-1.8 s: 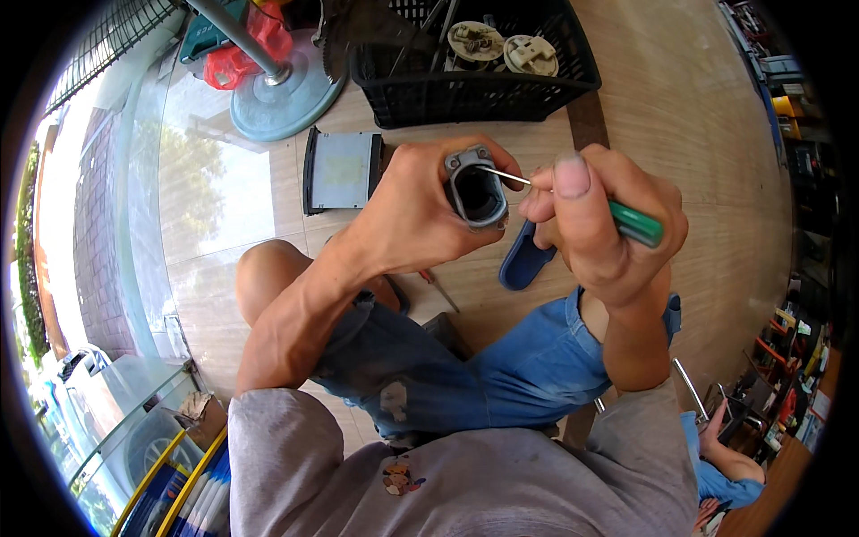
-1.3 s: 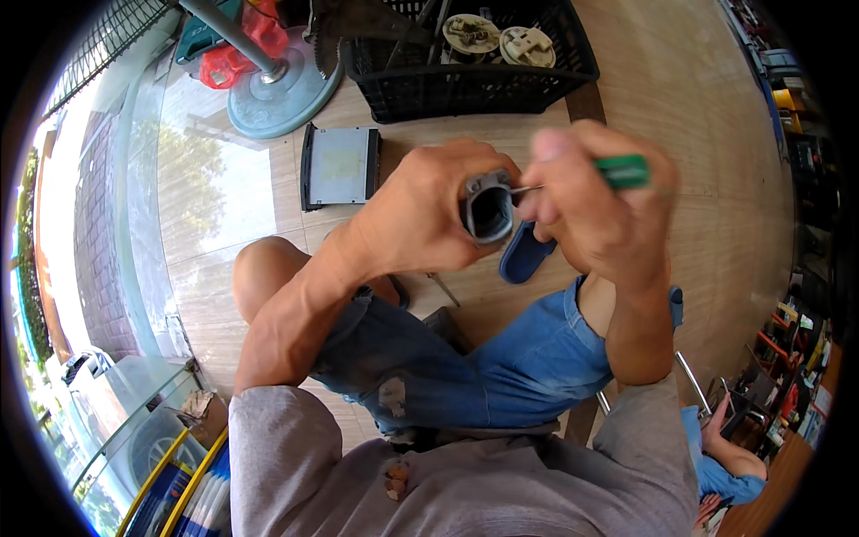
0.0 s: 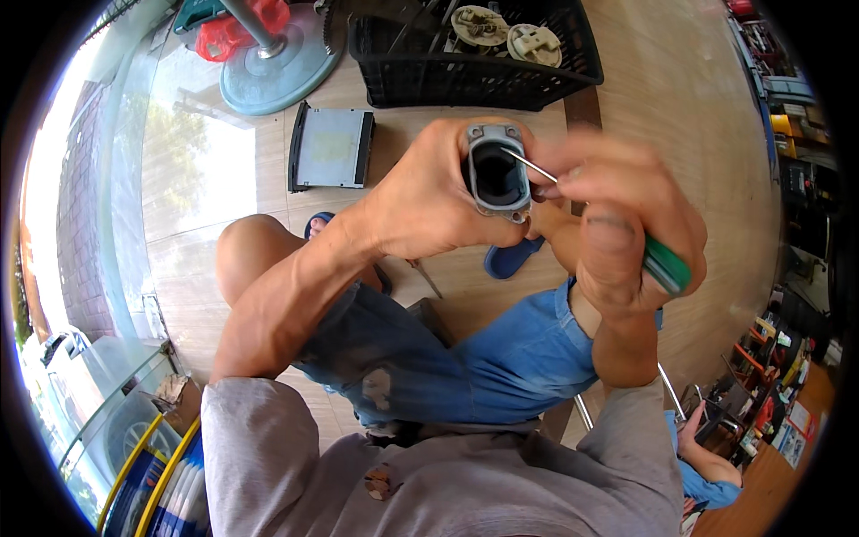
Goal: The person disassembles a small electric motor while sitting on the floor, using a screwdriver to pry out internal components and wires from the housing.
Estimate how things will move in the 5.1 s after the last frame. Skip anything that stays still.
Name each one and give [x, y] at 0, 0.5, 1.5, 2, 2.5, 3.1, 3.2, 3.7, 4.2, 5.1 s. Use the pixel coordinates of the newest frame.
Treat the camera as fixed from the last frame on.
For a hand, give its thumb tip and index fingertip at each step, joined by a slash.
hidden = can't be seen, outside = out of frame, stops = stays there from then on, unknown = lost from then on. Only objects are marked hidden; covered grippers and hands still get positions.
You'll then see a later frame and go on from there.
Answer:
gray metal motor housing: [498, 172] [527, 204] [530, 212] [539, 211] [555, 215] [565, 224] [561, 217] [557, 202] [562, 183] [555, 172]
green-handled screwdriver: [615, 227] [637, 220] [634, 183] [643, 222] [634, 220] [642, 208] [638, 201] [684, 236] [624, 235] [617, 197]
left hand: [521, 235]/[535, 187] [536, 267]/[546, 230] [535, 276]/[547, 244] [542, 275]/[557, 239] [553, 281]/[582, 238] [548, 283]/[565, 251] [550, 282]/[561, 249] [563, 260]/[572, 227] [574, 240]/[572, 200] [575, 223]/[563, 179]
right hand: [608, 219]/[579, 163] [688, 216]/[609, 182] [714, 116]/[613, 169] [764, 312]/[652, 192] [749, 347]/[644, 191] [756, 136]/[650, 189] [759, 151]/[644, 185] [802, 333]/[702, 211] [699, 310]/[638, 209] [683, 165]/[615, 174]

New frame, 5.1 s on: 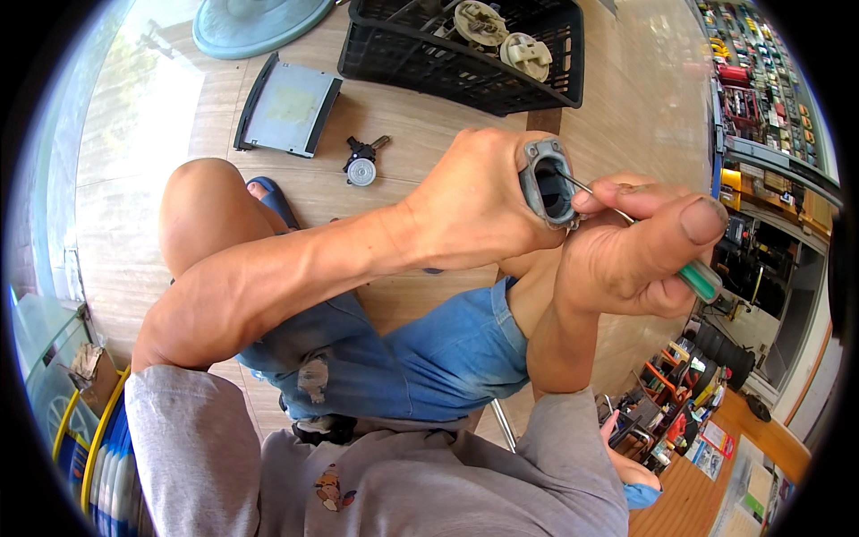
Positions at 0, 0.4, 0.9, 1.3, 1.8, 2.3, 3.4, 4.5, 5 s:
gray metal motor housing: [549, 184] [553, 199] [539, 196] [540, 205] [538, 224] [539, 225] [528, 184] [473, 171] [461, 171]
green-handled screwdriver: [639, 228] [649, 235] [664, 258] [660, 260] [651, 234] [654, 285] [641, 181] [487, 177] [472, 181]
left hand: [557, 236]/[554, 193] [554, 255]/[568, 208] [547, 239]/[554, 209] [549, 250]/[553, 213] [541, 261]/[549, 229] [545, 269]/[550, 228] [561, 239]/[588, 168] [387, 156]/[363, 85] [364, 171]/[339, 122]
right hand: [716, 225]/[627, 205] [739, 270]/[636, 213] [756, 325]/[661, 243] [727, 316]/[637, 214] [668, 201]/[618, 209] [670, 291]/[622, 257] [672, 151]/[641, 148] [479, 167]/[496, 171] [477, 168]/[470, 174]

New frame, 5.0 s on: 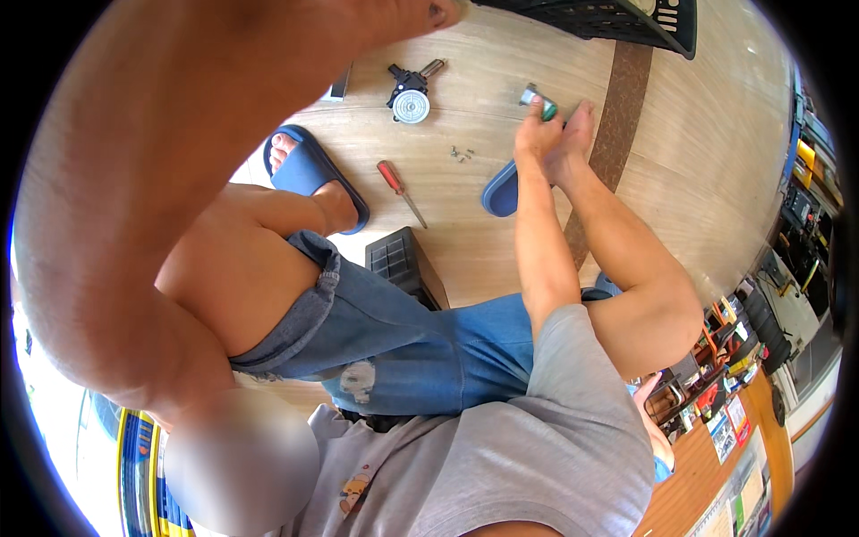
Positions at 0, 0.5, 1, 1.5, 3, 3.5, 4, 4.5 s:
gray metal motor housing: [536, 99] [511, 106] [534, 106] [515, 104] [795, 255] [784, 241] [772, 217] [771, 232]
green-handled screwdriver: [549, 113] [519, 116] [543, 118] [531, 109] [728, 321] [713, 313] [744, 282] [762, 297]
left hand: [395, 231]/[335, 134] [379, 250]/[313, 156] [375, 247]/[304, 169] [405, 187]/[321, 120] [691, 326]/[793, 290] [688, 328]/[783, 288] [696, 319]/[785, 271] [692, 319]/[769, 273]
right hand: [555, 100]/[546, 104] [519, 100]/[528, 110] [524, 104]/[542, 115] [512, 99]/[527, 103] [828, 257]/[813, 218] [823, 261]/[812, 180] [819, 257]/[795, 146] [822, 276]/[805, 165]

